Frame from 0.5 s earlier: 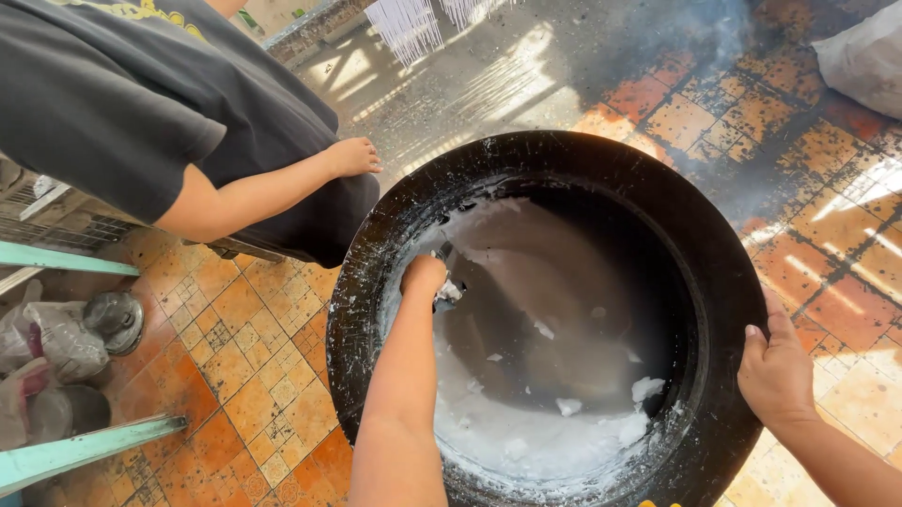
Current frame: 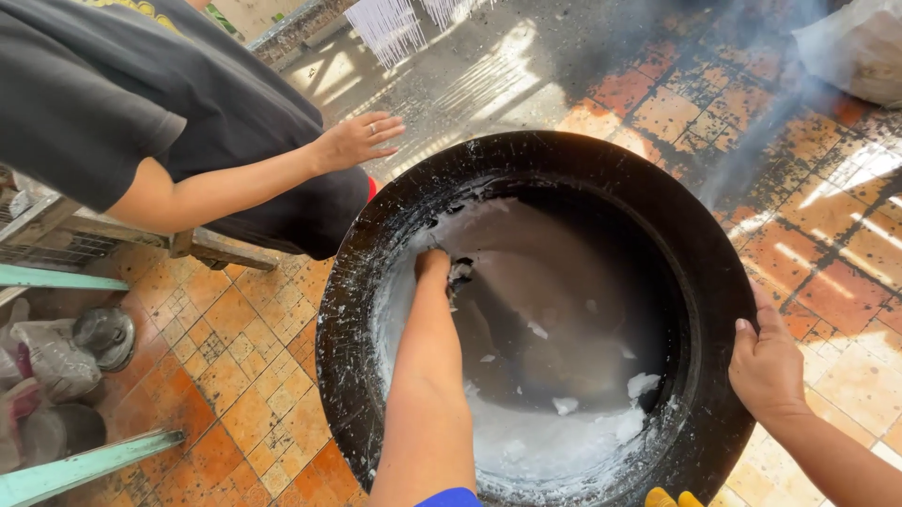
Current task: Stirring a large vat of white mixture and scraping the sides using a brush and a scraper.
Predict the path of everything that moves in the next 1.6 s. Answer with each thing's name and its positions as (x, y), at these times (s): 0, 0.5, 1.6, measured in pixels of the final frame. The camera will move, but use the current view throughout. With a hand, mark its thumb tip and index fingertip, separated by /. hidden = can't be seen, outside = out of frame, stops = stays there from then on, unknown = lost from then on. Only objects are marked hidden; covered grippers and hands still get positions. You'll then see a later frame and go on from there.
small metal scraper: (455, 275) (408, 242) (413, 221)
left hand: (434, 259)/(441, 263) (391, 257)/(399, 258) (408, 240)/(411, 241)

